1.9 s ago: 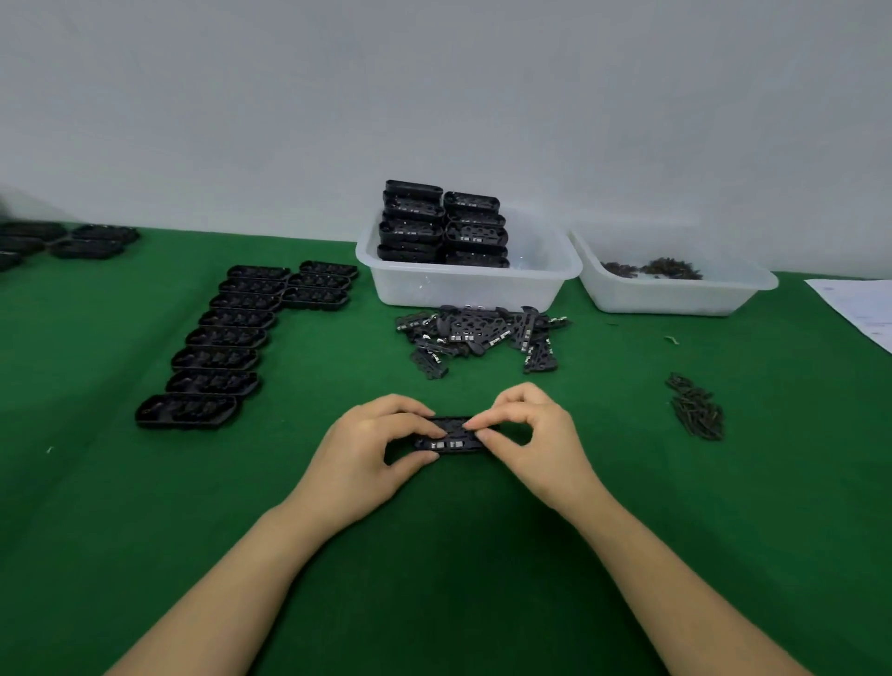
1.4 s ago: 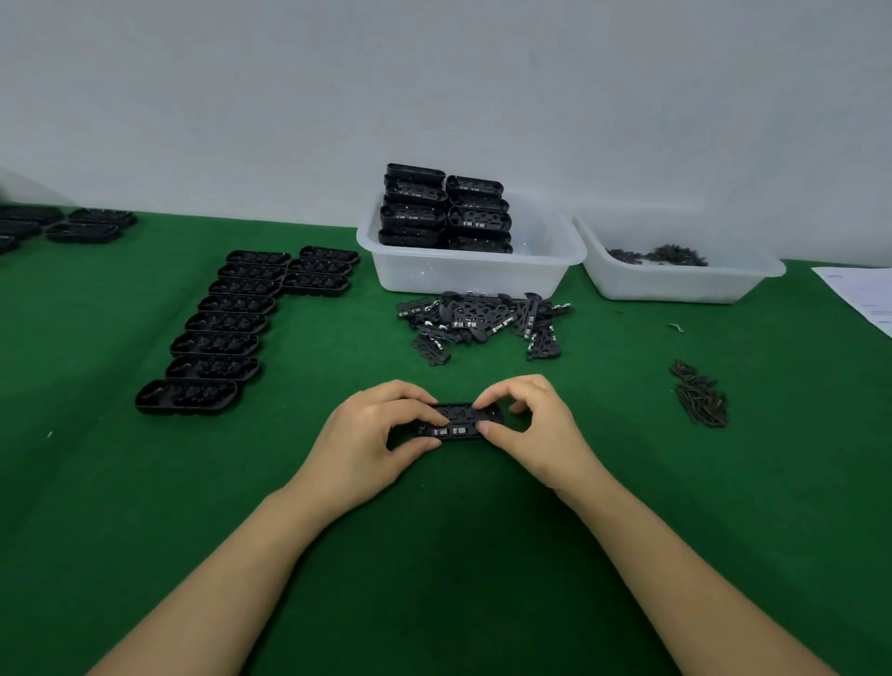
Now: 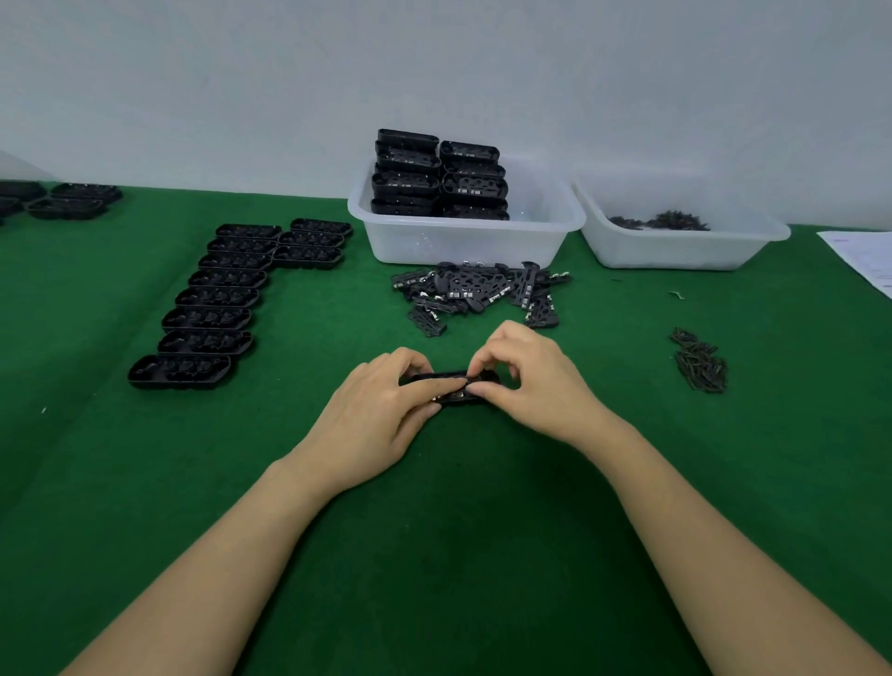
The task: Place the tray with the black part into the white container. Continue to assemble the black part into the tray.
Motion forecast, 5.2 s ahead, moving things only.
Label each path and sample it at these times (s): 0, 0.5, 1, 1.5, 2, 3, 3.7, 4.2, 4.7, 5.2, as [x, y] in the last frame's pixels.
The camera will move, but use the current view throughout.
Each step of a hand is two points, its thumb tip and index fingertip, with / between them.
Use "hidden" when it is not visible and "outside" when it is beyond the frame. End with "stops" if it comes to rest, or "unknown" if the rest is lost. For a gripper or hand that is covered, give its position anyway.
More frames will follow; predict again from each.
black oval tray with fitted insert: [449, 387] [450, 388] [452, 386] [456, 389] [455, 388] [463, 349] [470, 225] [473, 165] stops
black oval tray: [307, 258] [307, 258] [307, 258] [307, 258] [307, 258] [307, 258] [307, 258] [307, 258] [297, 260] [430, 417]
left hand: [434, 405]/[461, 375] [435, 405]/[457, 377] [434, 405]/[458, 378] [432, 413]/[454, 390] [435, 410]/[454, 390] [430, 364]/[413, 334] unknown
right hand: [465, 386]/[468, 377] [464, 381]/[468, 381] [492, 366]/[488, 362] [528, 379]/[518, 376] [496, 409]/[485, 401] [463, 365]/[470, 335] unknown

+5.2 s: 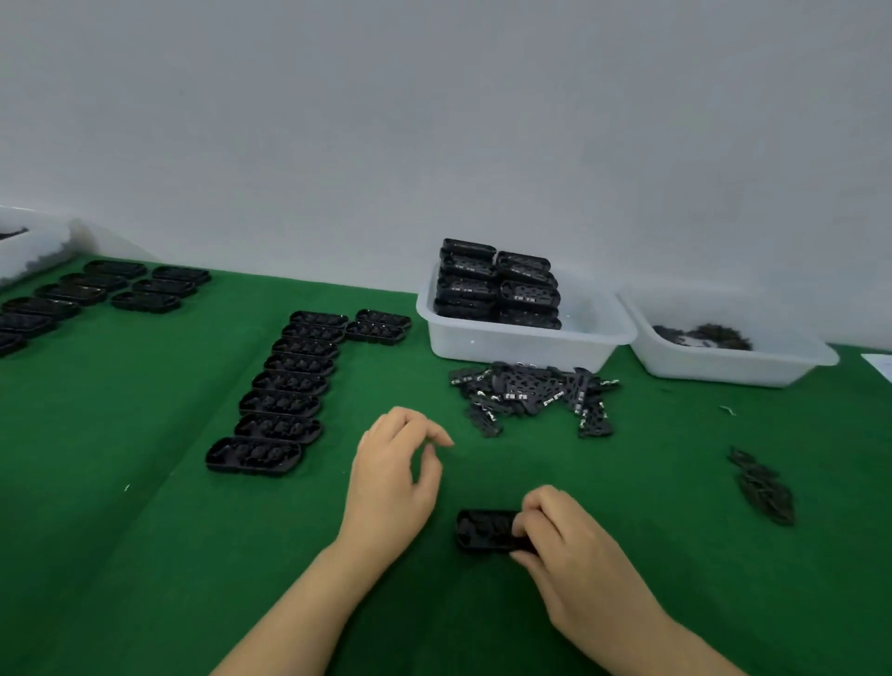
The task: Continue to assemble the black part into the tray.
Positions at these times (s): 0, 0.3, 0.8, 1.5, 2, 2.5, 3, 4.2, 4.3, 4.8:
black oval tray: [499, 531] [546, 556] [582, 570] [582, 570] [582, 570] [582, 570] [582, 570] [557, 547] [555, 546] [547, 546]
flat black insert with metal contacts: [484, 420] [484, 420] [474, 424] [577, 509] [601, 574] [579, 505] [588, 510] [805, 451] stops
left hand: [425, 448]/[444, 445] [505, 433]/[475, 413] [461, 424]/[448, 403] [566, 514]/[567, 505] [604, 579]/[625, 558] [602, 509]/[584, 505] [576, 519]/[569, 518] [582, 560]/[556, 525] [580, 558]/[554, 523] [577, 574]/[556, 529]
right hand: [513, 589]/[517, 556] [532, 563]/[546, 530] [580, 513]/[583, 506] [583, 503]/[575, 486] [594, 535]/[567, 513] [586, 524]/[572, 529] [611, 496]/[609, 519] [823, 451]/[822, 466] [826, 451]/[819, 469] [828, 426]/[822, 425]

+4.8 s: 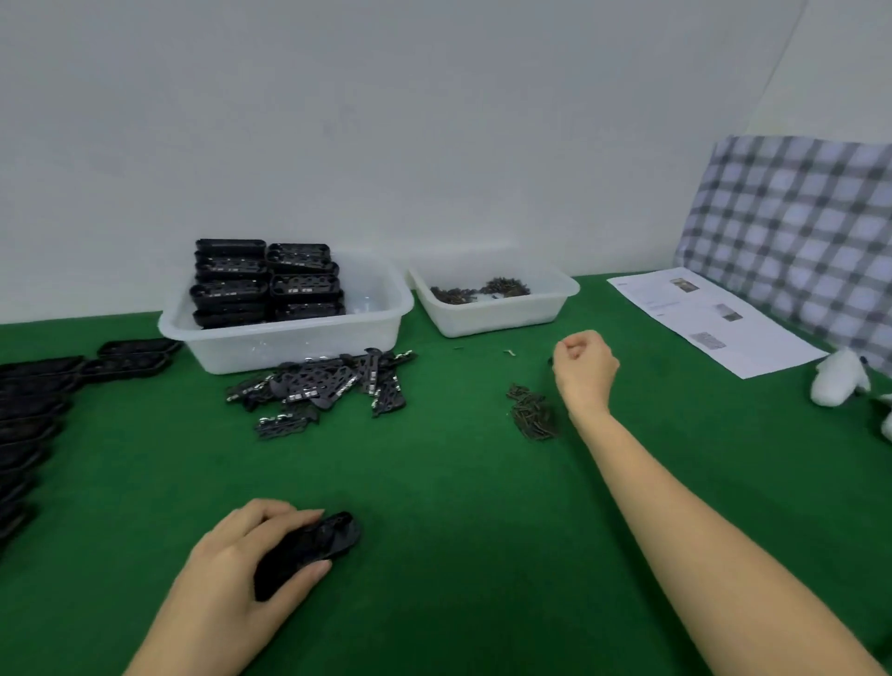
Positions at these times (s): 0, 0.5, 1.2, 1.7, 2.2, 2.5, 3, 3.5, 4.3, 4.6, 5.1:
flat black insert with metal contacts: [286, 422] [272, 419] [239, 435] [253, 492] [264, 501] [297, 538] [303, 517] [312, 529] [299, 549] stops
left hand: [342, 564]/[331, 524] [328, 563]/[327, 505] [236, 494]/[223, 452] [268, 506]/[251, 465] [263, 515]/[257, 476] [296, 542]/[306, 505] [301, 532]/[320, 499] [312, 545]/[321, 515] [286, 554]/[277, 533] [267, 556]/[261, 534] [285, 557]/[286, 536]
right hand: [567, 347]/[563, 347] [284, 428]/[278, 416] [252, 433]/[261, 438] [256, 467]/[251, 479] [305, 584]/[317, 499] [319, 575]/[331, 527] [317, 573]/[333, 520] [313, 574]/[336, 523] stops

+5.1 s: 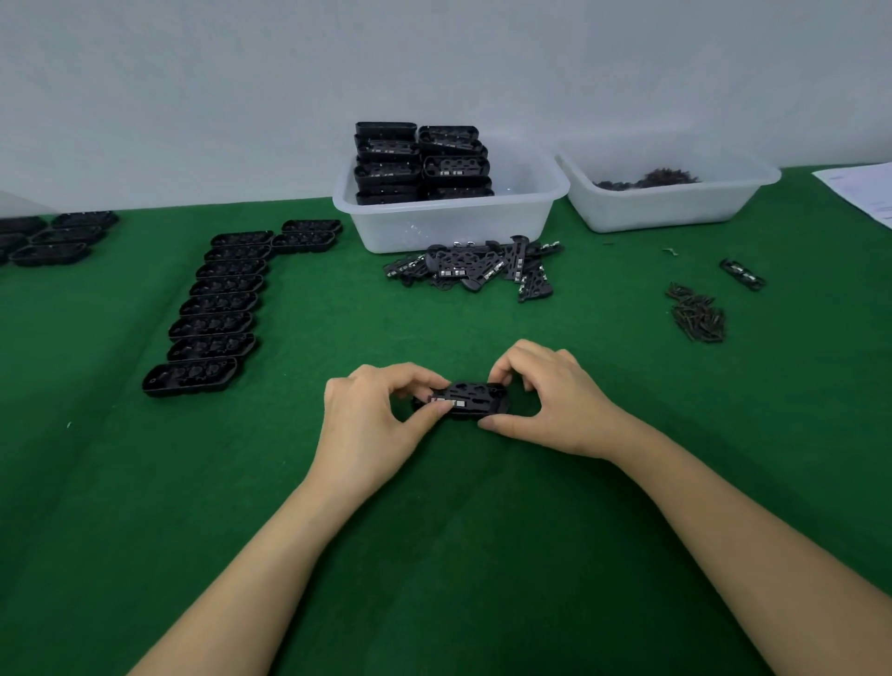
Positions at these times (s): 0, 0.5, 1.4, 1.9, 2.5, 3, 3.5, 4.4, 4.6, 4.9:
black oval tray: [460, 401] [462, 400] [458, 401] [454, 402] [457, 400] [457, 400] [457, 400] [472, 400] stops
flat black insert with metal contacts: [464, 397] [466, 398] [471, 396] [469, 396] [458, 399] [458, 399] [458, 399] [478, 399] stops
left hand: [453, 401]/[455, 383] [452, 430]/[459, 406] [464, 416]/[473, 405] [460, 423]/[470, 404] [463, 359]/[444, 335] [448, 358]/[451, 345] [431, 361]/[430, 353] [477, 410]/[480, 402] stops
right hand: [475, 423]/[487, 388] [476, 421]/[491, 389] [682, 286]/[677, 292] [669, 288]/[671, 292] [440, 347]/[438, 348] [448, 349]/[448, 348] [641, 296]/[645, 300] [469, 419]/[477, 380] stops

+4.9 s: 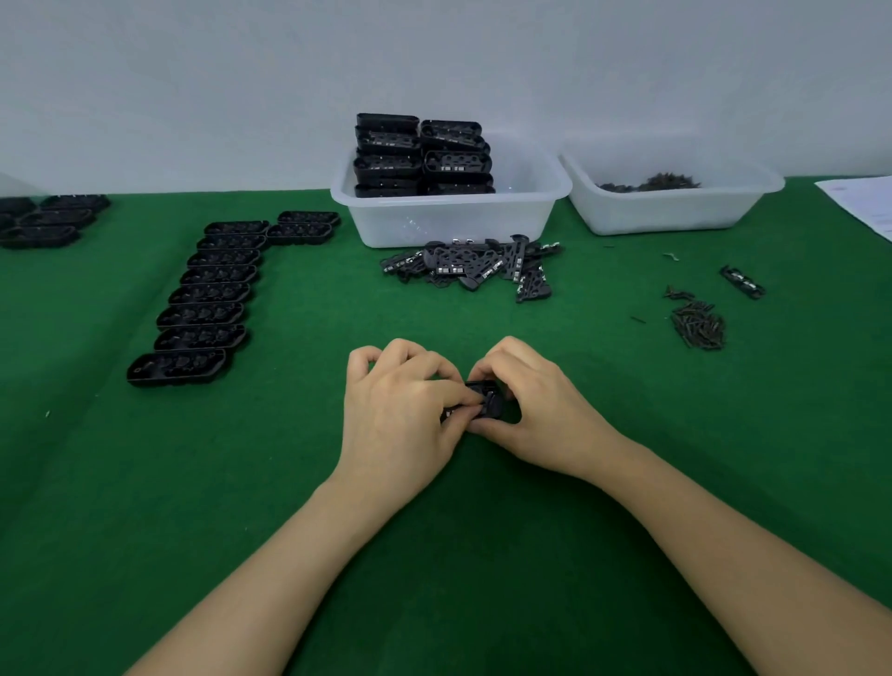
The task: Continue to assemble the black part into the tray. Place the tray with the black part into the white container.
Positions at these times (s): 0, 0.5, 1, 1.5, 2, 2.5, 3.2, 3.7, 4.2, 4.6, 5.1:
black oval tray: [471, 401] [452, 402] [455, 405] [453, 405] [448, 394] [453, 184] [460, 173] stops
flat black insert with metal contacts: [478, 400] [455, 402] [456, 404] [458, 404] [451, 396] [455, 188] [461, 175] stops
left hand: [475, 411]/[479, 403] [453, 425]/[440, 372] [454, 423]/[445, 381] [452, 425]/[445, 381] [446, 420]/[442, 373] [446, 219]/[437, 185] [457, 188]/[444, 166] [463, 190]/[441, 171] [462, 190]/[442, 170] [463, 195]/[439, 171] [462, 186]/[444, 164]
right hand: [462, 421]/[470, 383] [461, 420]/[469, 385] [467, 401]/[468, 384] [486, 397]/[476, 381] [469, 416]/[469, 384] [458, 213]/[475, 184] [463, 197]/[491, 167] [465, 201]/[495, 169] [466, 200]/[495, 171] [468, 205]/[495, 171] [469, 198]/[493, 172]

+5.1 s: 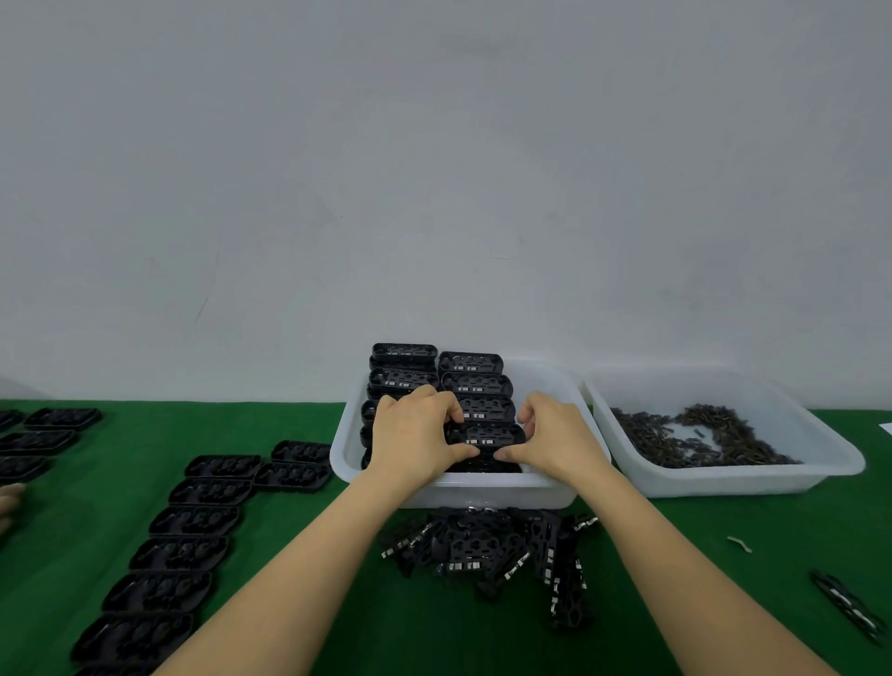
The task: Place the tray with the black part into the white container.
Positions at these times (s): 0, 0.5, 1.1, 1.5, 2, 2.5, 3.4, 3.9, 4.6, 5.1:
black oval tray: [484, 436] [482, 430] [467, 435] [396, 452] stops
flat black insert with metal contacts: [485, 436] [484, 430] [469, 435] [397, 452] stops
left hand: [482, 444]/[461, 414] [484, 396]/[482, 356] [425, 338]/[428, 322] [311, 411]/[334, 409] [367, 425]/[371, 422] [71, 605]/[78, 578] outside [461, 555]/[457, 504] outside outside
right hand: [489, 453]/[516, 423] [483, 448]/[508, 419] [468, 452]/[494, 422] [405, 464]/[437, 443] [391, 466]/[423, 415] [259, 550]/[314, 541] outside outside outside outside

